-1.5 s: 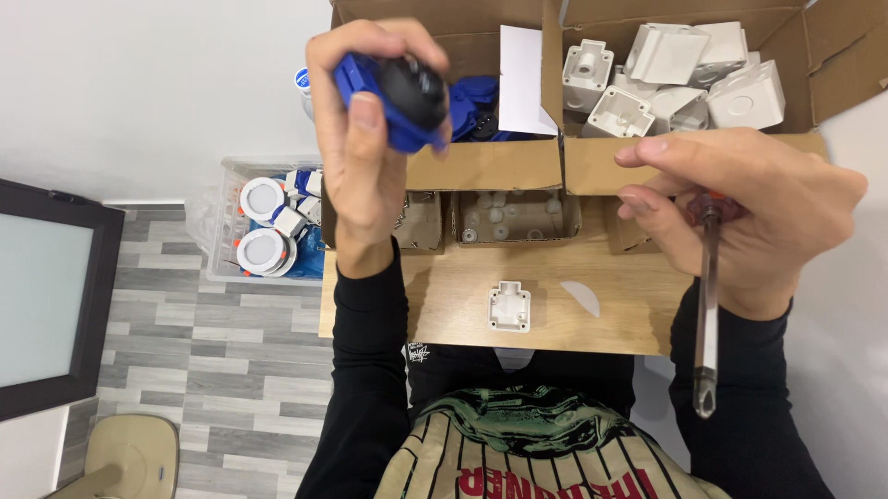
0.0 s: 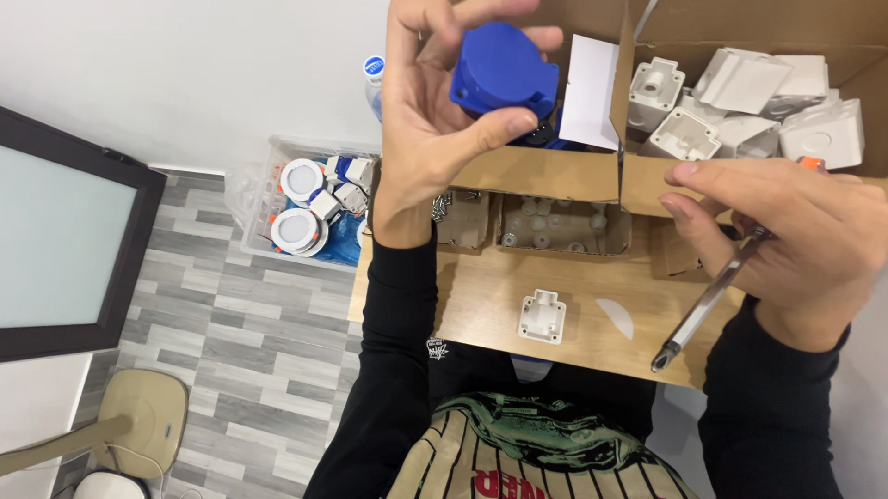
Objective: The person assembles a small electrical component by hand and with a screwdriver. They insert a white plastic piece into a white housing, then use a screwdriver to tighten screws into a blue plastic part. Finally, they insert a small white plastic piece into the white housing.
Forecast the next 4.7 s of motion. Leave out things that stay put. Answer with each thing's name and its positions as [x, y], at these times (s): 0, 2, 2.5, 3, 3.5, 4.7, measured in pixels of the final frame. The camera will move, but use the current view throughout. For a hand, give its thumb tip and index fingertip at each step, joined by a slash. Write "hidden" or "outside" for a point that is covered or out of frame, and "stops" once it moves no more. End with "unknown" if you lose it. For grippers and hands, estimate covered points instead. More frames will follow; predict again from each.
orange-handled screwdriver: [742, 256] [695, 249] [712, 240] [719, 241] [684, 317] [663, 323]
left hand: [528, 113]/[461, 46] [559, 201]/[524, 188] [619, 271]/[592, 228] [536, 353]/[568, 302] [563, 354]/[551, 305] [546, 348]/[549, 295]
right hand: [668, 178]/[686, 169] [634, 251]/[667, 237] [645, 236]/[685, 223] [655, 234]/[705, 237] [677, 312]/[666, 291] [622, 319]/[624, 306]

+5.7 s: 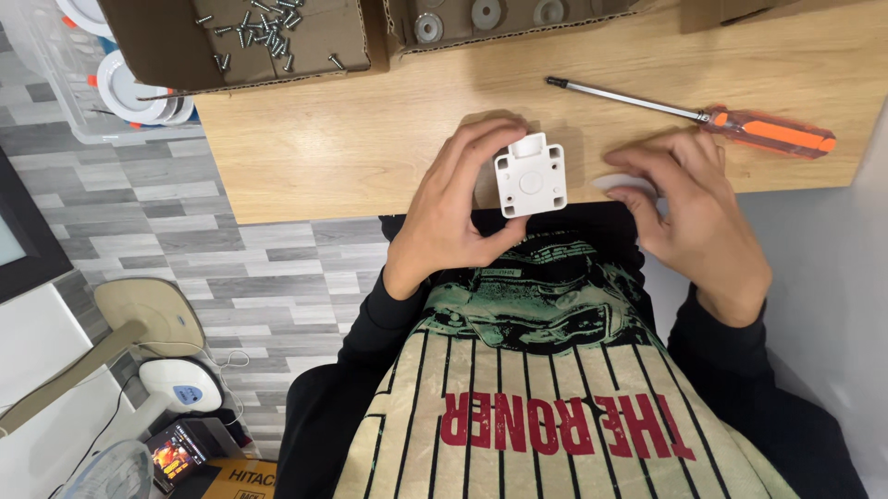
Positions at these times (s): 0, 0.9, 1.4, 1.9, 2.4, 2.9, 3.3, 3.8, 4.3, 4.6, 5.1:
flat white half-round plastic piece: [627, 186] [595, 172] [602, 175] [607, 183] [607, 182] [607, 181] [610, 184] stops
left hand: [526, 209]/[523, 133] [542, 202]/[513, 130] stops
right hand: [621, 182]/[611, 159] [568, 170]/[579, 148] [576, 166]/[566, 154] [577, 176]/[567, 171] stops

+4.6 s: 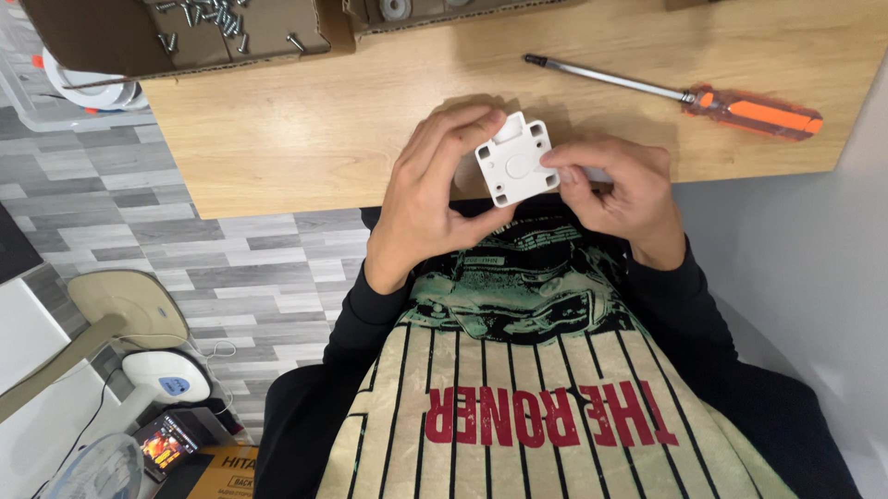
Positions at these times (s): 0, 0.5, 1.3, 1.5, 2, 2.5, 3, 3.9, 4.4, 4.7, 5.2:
white square plastic housing: [518, 162] [518, 161] [518, 160] [517, 157] [520, 161] [530, 260] [529, 182] [537, 170] [525, 162] [531, 154] [532, 152]
flat white half-round plastic piece: [595, 175] [598, 173] [595, 175] [594, 172] [612, 158] [627, 133] [628, 132] [606, 152] [608, 150] [606, 160] [601, 165]
left hand: [520, 192]/[497, 121] [522, 190]/[499, 120] [522, 194]/[496, 116] [522, 191]/[496, 112] [522, 192]/[498, 117] [521, 306]/[514, 272] [535, 216]/[519, 161] [534, 196]/[525, 123] [548, 199]/[508, 113] [535, 182]/[530, 109] [532, 177]/[532, 108]
right hand: [558, 165]/[550, 156] [561, 161]/[552, 152] [557, 168]/[546, 160] [559, 162]/[547, 156] [591, 146]/[579, 145] [622, 134]/[600, 123] [619, 137]/[614, 108] [577, 145]/[568, 132] [581, 147]/[578, 133] [569, 156]/[564, 145] [564, 159]/[555, 153]

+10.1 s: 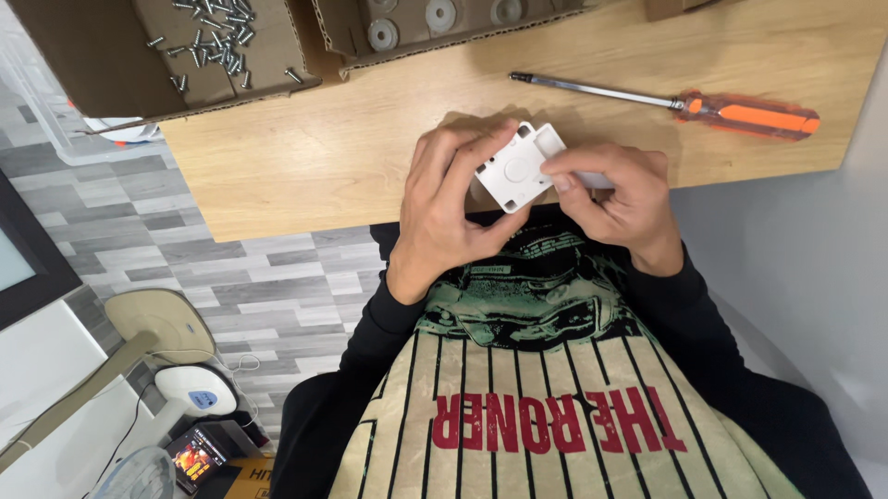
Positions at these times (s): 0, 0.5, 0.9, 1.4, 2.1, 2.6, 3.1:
white square plastic housing: [519, 168] [519, 170] [518, 172] [525, 177] [513, 184] stops
flat white half-round plastic piece: [592, 180] [622, 154] [618, 148] [586, 155] [554, 167] stops
left hand: [528, 189]/[505, 129] [527, 193]/[502, 135] [538, 195]/[498, 132] [537, 208]/[505, 145] [530, 210]/[499, 152] stops
right hand: [557, 172]/[551, 165] [593, 147]/[588, 142] [592, 141]/[586, 136] [549, 147]/[549, 135] [507, 153]/[514, 155] [517, 152]/[512, 156] [511, 160]/[511, 153]

